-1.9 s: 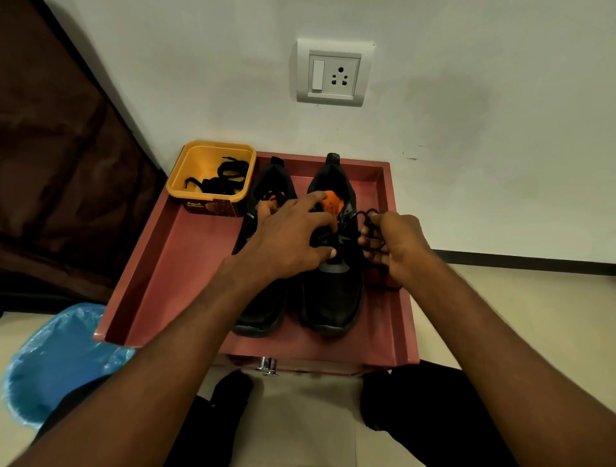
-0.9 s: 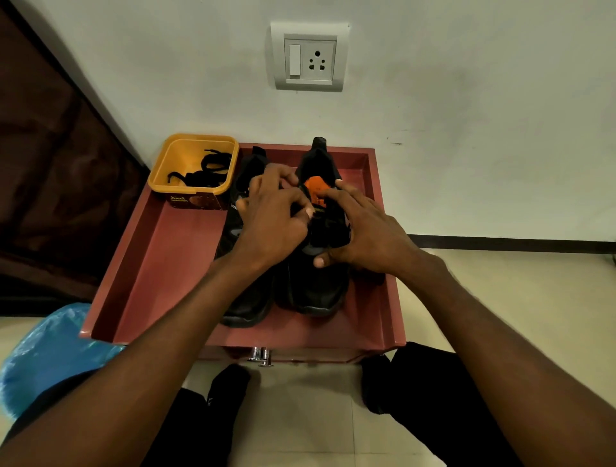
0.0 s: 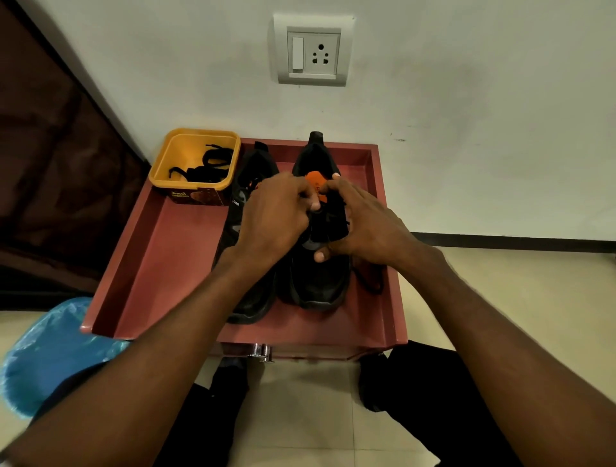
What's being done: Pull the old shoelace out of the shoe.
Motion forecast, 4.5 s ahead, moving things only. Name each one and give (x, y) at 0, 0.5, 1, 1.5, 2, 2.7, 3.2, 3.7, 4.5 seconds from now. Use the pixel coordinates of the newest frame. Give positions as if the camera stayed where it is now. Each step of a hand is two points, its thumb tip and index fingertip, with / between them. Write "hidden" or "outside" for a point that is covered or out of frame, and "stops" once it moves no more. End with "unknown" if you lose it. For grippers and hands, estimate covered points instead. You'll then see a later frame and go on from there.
black shoelace: (322, 217) (318, 212) (314, 212) (325, 215) (319, 212) (298, 212) (309, 216) (319, 215) (338, 204)
left hand: (308, 195)/(313, 200) (310, 192)/(307, 194) (300, 204)/(298, 206) (327, 208)/(323, 186) (312, 196)/(313, 197) (249, 153)/(246, 172) (291, 215)/(316, 172) (312, 223)/(319, 191) (324, 244)/(317, 192)
right hand: (314, 257)/(323, 185) (313, 256)/(322, 181) (313, 256)/(322, 186) (315, 254)/(325, 186) (313, 253)/(325, 189) (317, 246)/(326, 195) (312, 214)/(315, 213) (322, 217)/(319, 213) (348, 186)/(346, 184)

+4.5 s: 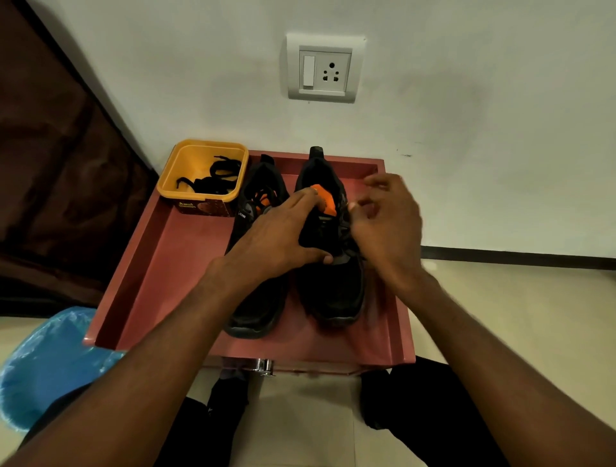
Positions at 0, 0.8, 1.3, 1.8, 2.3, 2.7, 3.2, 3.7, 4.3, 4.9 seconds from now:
black shoelace: (346, 220) (364, 215) (360, 216) (346, 211) (334, 218) (366, 220) (365, 240) (339, 233) (334, 225) (326, 218)
left hand: (333, 259)/(326, 207) (329, 257)/(323, 189) (325, 260)/(320, 183) (325, 259)/(319, 183) (324, 258)/(324, 186) (326, 255)/(329, 231) (326, 233)/(327, 232) (324, 227)/(321, 229) (326, 215)/(326, 219) (317, 196)/(319, 201)
right hand: (357, 202)/(355, 200) (394, 179)/(393, 169) (392, 183)/(385, 173) (359, 203)/(351, 199) (337, 213)/(332, 203) (386, 204)/(378, 200) (367, 232)/(393, 255) (326, 277)/(334, 202) (313, 265)/(336, 193) (314, 269)/(332, 193)

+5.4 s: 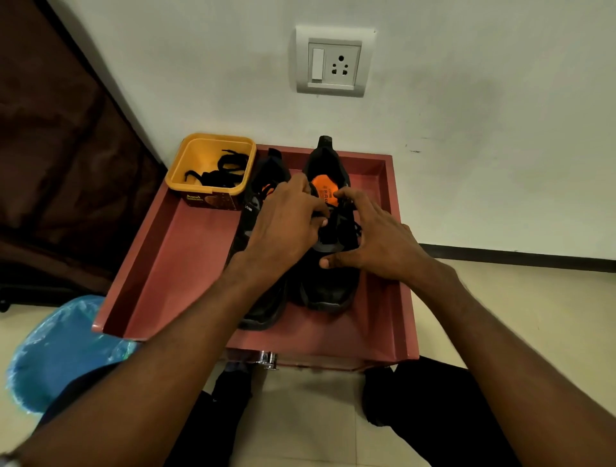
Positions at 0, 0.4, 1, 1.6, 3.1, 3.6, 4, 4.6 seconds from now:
black shoelace: (329, 221) (320, 210) (321, 211) (316, 208) (356, 219) (347, 207) (359, 196) (337, 208)
left hand: (324, 216)/(325, 208) (317, 169)/(319, 171) (308, 176)/(314, 177) (294, 196)/(286, 208) (317, 255)/(320, 166) (314, 254)/(321, 166) (316, 255)/(322, 167) (318, 250)/(318, 173)
right hand: (316, 265)/(335, 188) (318, 264)/(336, 187) (317, 264)/(335, 186) (316, 254)/(335, 190) (350, 217)/(351, 196) (346, 214)/(343, 188) (376, 192)/(368, 189) (338, 216)/(333, 215)

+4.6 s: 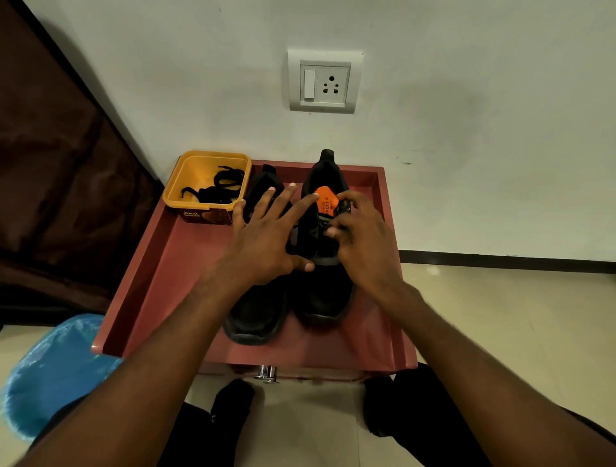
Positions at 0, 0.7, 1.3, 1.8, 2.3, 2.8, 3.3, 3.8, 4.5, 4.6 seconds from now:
black shoelace: (332, 221) (328, 230) (349, 227) (346, 225) (352, 228) (339, 229) (360, 237) (354, 230) (350, 226) (349, 227)
left hand: (315, 263)/(313, 188) (315, 262)/(310, 188) (315, 263)/(309, 188) (314, 262)/(310, 189) (314, 263)/(311, 188) (314, 264)/(312, 188) (312, 264)/(320, 196) (310, 264)/(326, 221) stops
right hand: (334, 229)/(329, 228) (326, 249)/(322, 237) (349, 203)/(342, 206) (349, 225)/(341, 229) (336, 213)/(346, 210) (330, 231)/(337, 224) (362, 222)/(358, 216) (335, 232)/(342, 224) (347, 232)/(344, 233) (347, 236)/(343, 227)

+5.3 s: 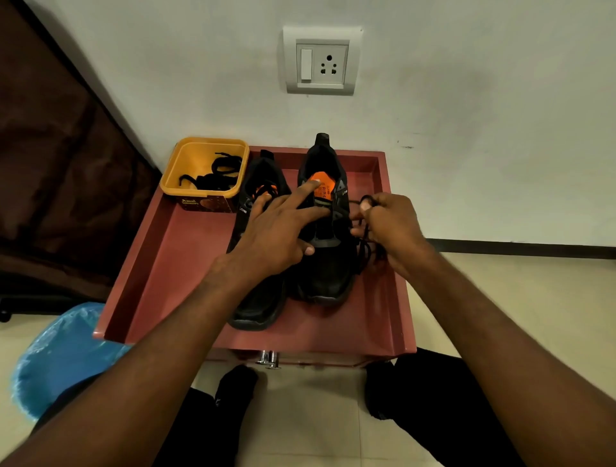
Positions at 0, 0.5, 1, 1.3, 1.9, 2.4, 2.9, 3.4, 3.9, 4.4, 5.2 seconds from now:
black shoelace: (364, 226) (365, 231) (323, 218) (322, 217) (326, 213) (316, 205) (311, 190) (324, 216) stops
left hand: (311, 250)/(327, 205) (322, 225)/(326, 222) (321, 226)/(321, 225) (319, 209)/(319, 214) (333, 215)/(327, 205) (307, 173)/(312, 181) (295, 165)/(300, 169) (309, 211)/(315, 215) (320, 198)/(319, 201) (325, 223)/(324, 211) (322, 222)/(326, 199)
right hand: (366, 208)/(358, 208) (363, 203)/(381, 210) (318, 259)/(324, 194) (317, 262)/(327, 193) (317, 261)/(329, 194) (320, 260)/(331, 194) (319, 260)/(332, 195) (319, 259)/(330, 199) stops

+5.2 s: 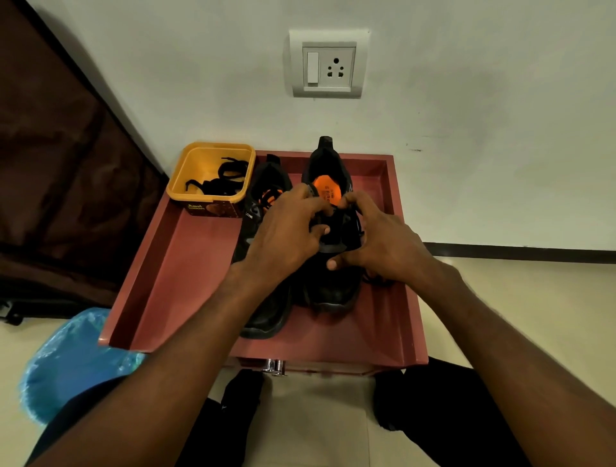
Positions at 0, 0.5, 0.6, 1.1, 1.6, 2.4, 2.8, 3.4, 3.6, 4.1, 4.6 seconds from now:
black shoelace: (332, 220) (328, 222) (331, 226) (356, 245) (379, 220) (384, 221) (363, 240) (361, 235) (374, 238) (358, 234) (377, 210)
left hand: (330, 228)/(333, 205) (288, 227)/(300, 199) (302, 223)/(315, 190) (344, 272)/(332, 198) (343, 273)/(337, 197) (344, 271)/(334, 192) (345, 272)/(335, 193) stops
right hand: (329, 266)/(342, 205) (333, 232)/(333, 214) (335, 230)/(327, 225) (349, 245)/(349, 240) (425, 161)/(421, 163) (405, 166)/(392, 170) (351, 241)/(352, 241) (348, 243)/(349, 234) (363, 213)/(356, 213) (342, 245)/(346, 232) (387, 178)/(381, 179)

